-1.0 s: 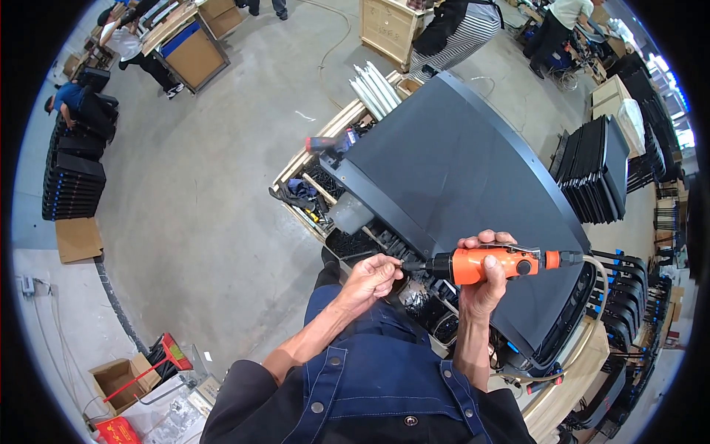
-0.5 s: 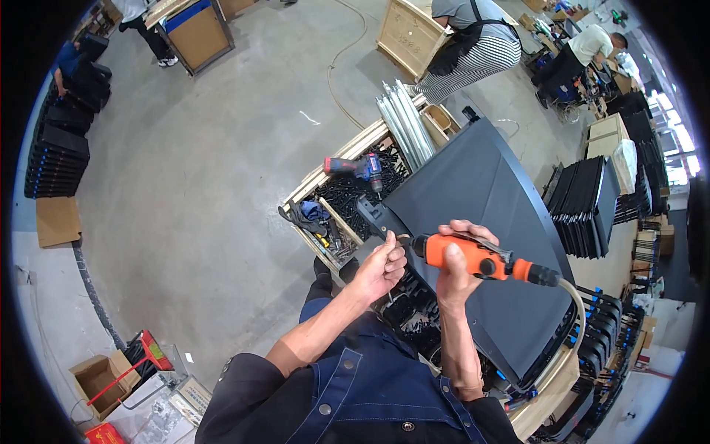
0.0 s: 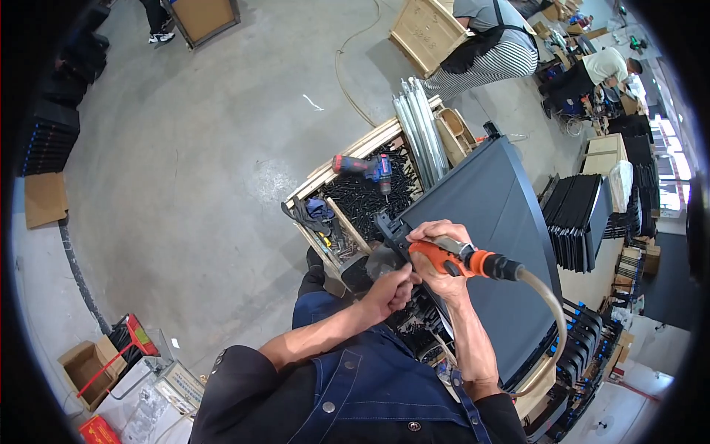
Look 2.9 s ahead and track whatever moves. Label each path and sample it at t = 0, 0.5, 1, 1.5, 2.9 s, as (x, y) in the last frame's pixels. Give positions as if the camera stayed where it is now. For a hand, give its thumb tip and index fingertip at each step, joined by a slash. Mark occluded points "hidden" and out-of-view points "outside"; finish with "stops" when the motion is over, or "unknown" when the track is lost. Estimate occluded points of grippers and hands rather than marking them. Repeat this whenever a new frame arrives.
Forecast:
orange pneumatic screwdriver: (449, 259) (444, 248) (493, 341) (448, 429) (458, 423)
left hand: (405, 263)/(415, 278) (411, 286)/(417, 304) (399, 311)/(402, 321) (400, 315)/(399, 317) (409, 392)/(406, 387)
right hand: (413, 252)/(431, 232) (407, 249)/(421, 227) (481, 333)/(504, 318) (458, 429)/(455, 430) (458, 420)/(461, 421)

